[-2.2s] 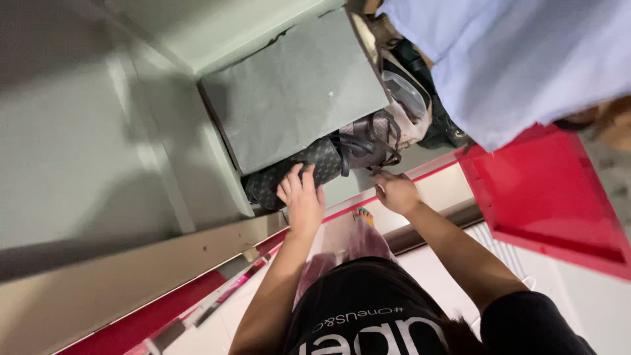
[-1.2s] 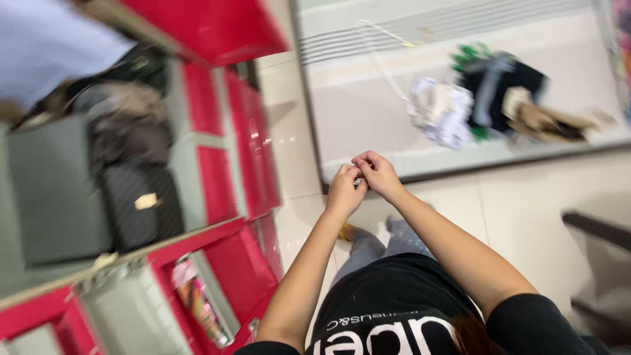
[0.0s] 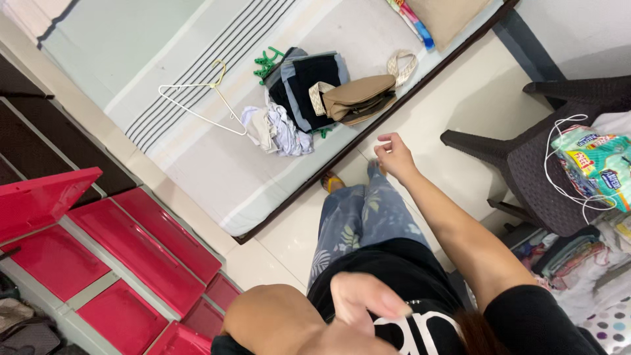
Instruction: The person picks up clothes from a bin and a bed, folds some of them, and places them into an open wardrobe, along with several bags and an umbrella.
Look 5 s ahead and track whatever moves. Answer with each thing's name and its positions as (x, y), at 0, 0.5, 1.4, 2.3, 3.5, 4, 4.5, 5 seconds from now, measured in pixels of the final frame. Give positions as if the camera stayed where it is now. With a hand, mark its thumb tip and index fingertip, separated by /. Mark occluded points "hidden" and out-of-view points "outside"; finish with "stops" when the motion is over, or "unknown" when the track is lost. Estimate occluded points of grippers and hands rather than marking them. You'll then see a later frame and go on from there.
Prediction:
tan shoulder bag: (361, 99) (361, 99) (385, 53) stops
small black folded garment: (315, 79) (315, 79) (315, 79) (324, 81) (328, 76) (332, 82) (346, 77) (311, 98)
light blue folded pants: (294, 89) (294, 89) (294, 89) (294, 89) (294, 89) (306, 84) (319, 74) (333, 85)
right hand: (377, 147)/(380, 139) (378, 107)/(384, 110) (389, 65)/(395, 59) (344, 81)/(351, 81) (335, 84)/(338, 80) (342, 90)/(352, 82) (349, 81)/(360, 64) (331, 100)/(348, 87)

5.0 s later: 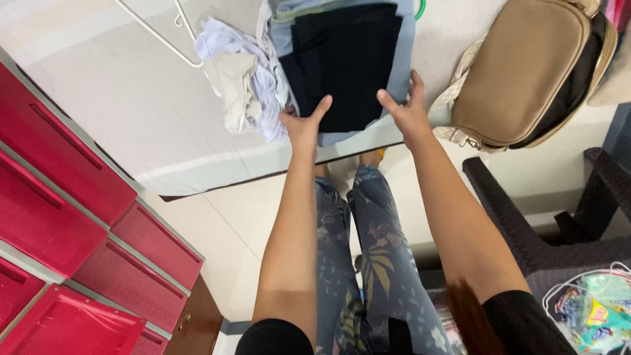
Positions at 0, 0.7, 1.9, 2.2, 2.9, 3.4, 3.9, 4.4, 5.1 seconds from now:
small black folded garment: (345, 67) (357, 47) (373, 5) (362, 65) outside outside outside outside outside
light blue folded pants: (396, 64) (405, 49) (559, 57) hidden hidden outside outside outside outside
left hand: (329, 96)/(294, 99) (342, 75)/(324, 64) (364, 44)/(360, 49) (337, 196)/(355, 183) outside outside outside outside outside
right hand: (378, 91)/(414, 68) (385, 81)/(409, 52) (399, 99)/(435, 40) (626, 170)/(547, 126) outside outside outside outside outside

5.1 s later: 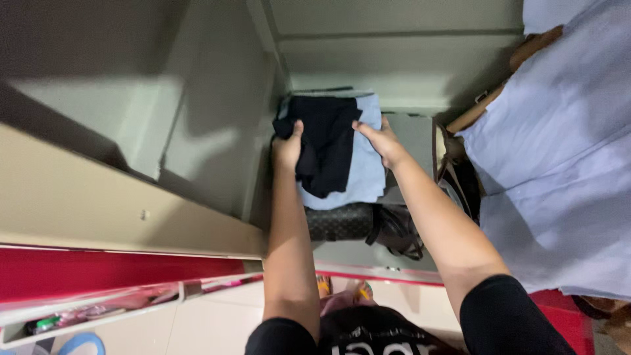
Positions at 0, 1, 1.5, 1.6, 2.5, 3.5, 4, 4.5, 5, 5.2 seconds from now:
small black folded garment: (323, 143) (315, 141) (305, 144) (304, 143) (303, 121) (304, 121) (309, 114) (322, 150) (325, 143) (323, 135)
light blue folded pants: (365, 163) (366, 159) (368, 147) (362, 148) (341, 121) (356, 139) (484, 148) (449, 147) (422, 152) (448, 144)
black folded pants: hidden hidden hidden hidden (374, 163) (374, 163) (374, 163) (374, 163) (368, 160) (367, 151)
left hand: (302, 122)/(287, 135) (357, 159)/(327, 142) (341, 148)/(327, 137) (332, 150)/(323, 139) (335, 151)/(320, 130) (296, 152)/(304, 127) (336, 147)/(345, 117) (333, 193)/(323, 191) (313, 166)/(321, 175) (308, 145)/(316, 147)
right hand: (355, 124)/(376, 115) (384, 159)/(382, 157) (358, 179)/(367, 157) (360, 181)/(371, 163) (392, 142)/(387, 143) (364, 143)/(371, 137) (509, 154)/(509, 139) (480, 158)/(470, 149) (455, 157)/(456, 153) (473, 146)/(476, 138)

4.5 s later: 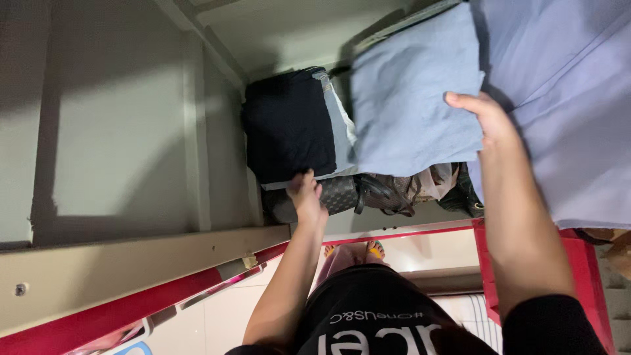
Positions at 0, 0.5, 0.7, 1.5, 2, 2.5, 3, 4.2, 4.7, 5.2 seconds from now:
small black folded garment: (288, 126) (288, 119) (283, 110) (198, 32) (226, 32) (245, 54) (238, 50) (288, 124) (280, 128) (282, 117)
light blue folded pants: (416, 94) (392, 105) (415, 91) (325, 131) (324, 139) (322, 127) (311, 129) (383, 106) (383, 106) (383, 101)
black folded pants: (320, 143) (308, 140) (301, 132) (207, 62) (151, 37) (218, 82) (254, 96) (298, 157) hidden hidden
folded denim jeans: (340, 133) (340, 133) (340, 133) (340, 133) (340, 133) (340, 133) (340, 133) (370, 175) (377, 175) (384, 176)
left hand: (309, 170)/(300, 169) (280, 147)/(294, 153) (269, 126)/(279, 126) (164, 49)/(177, 21) (200, 57)/(205, 33) (220, 71)/(231, 51) (207, 65)/(217, 46) (296, 155)/(289, 161) (350, 163)/(333, 121) (298, 158)/(304, 117)
right hand: (450, 99)/(440, 91) (427, 102)/(429, 96) (441, 88)/(445, 76) (321, 97)/(320, 82) (281, 72)/(279, 54) (312, 180)/(296, 159) (346, 121)/(371, 103) (411, 104)/(422, 106) (418, 103)/(441, 105) (411, 103)/(428, 100)

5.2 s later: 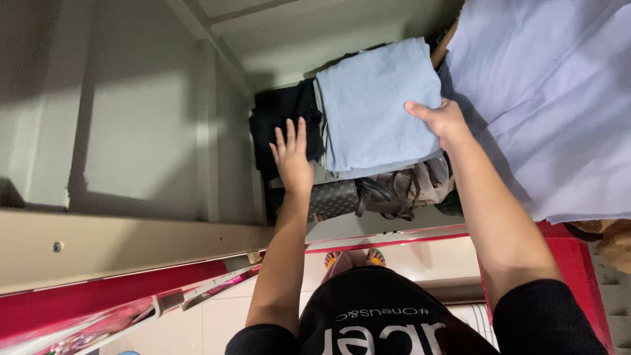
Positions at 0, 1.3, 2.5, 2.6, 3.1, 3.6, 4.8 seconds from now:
small black folded garment: (284, 120) (294, 133) stops
folded denim jeans: (380, 168) (381, 169) (389, 169) (393, 168) (384, 165) stops
left hand: (299, 160)/(304, 121) (349, 119)/(331, 112) (402, 118)/(393, 78) (391, 137)/(385, 97) (355, 190)/(346, 156) (331, 167)/(320, 149) (329, 305)/(331, 273)
right hand: (406, 107)/(422, 105) (423, 96)/(429, 99) (420, 105)/(447, 101) (418, 109)/(452, 90) (333, 103)/(338, 65) (333, 104)/(339, 69) (336, 294)/(356, 276)

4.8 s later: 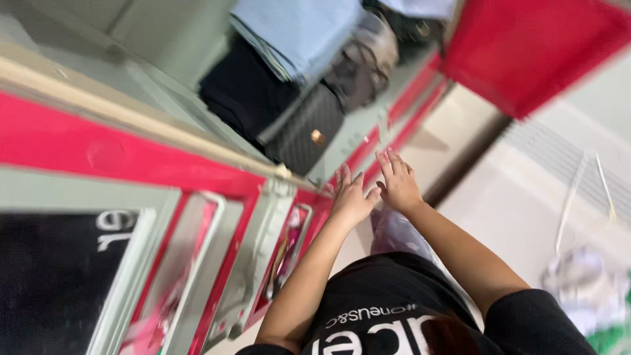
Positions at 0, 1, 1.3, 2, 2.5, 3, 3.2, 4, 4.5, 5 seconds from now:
left hand: (378, 189)/(359, 170) (416, 233)/(403, 219) (375, 194)/(363, 183) (324, 121)/(321, 113) (319, 93)/(321, 92) (316, 92)/(311, 94) (309, 90)/(306, 93) (318, 94)/(316, 95) (316, 102)/(310, 98) (347, 80)/(336, 67)
right hand: (378, 186)/(378, 152) (474, 277)/(482, 262) (422, 231)/(428, 221) (348, 70)/(343, 62) (350, 60)/(347, 45) (356, 67)/(346, 51) (355, 68)/(341, 51) (357, 63)/(338, 51) (358, 63)/(337, 52) (373, 64)/(357, 39)

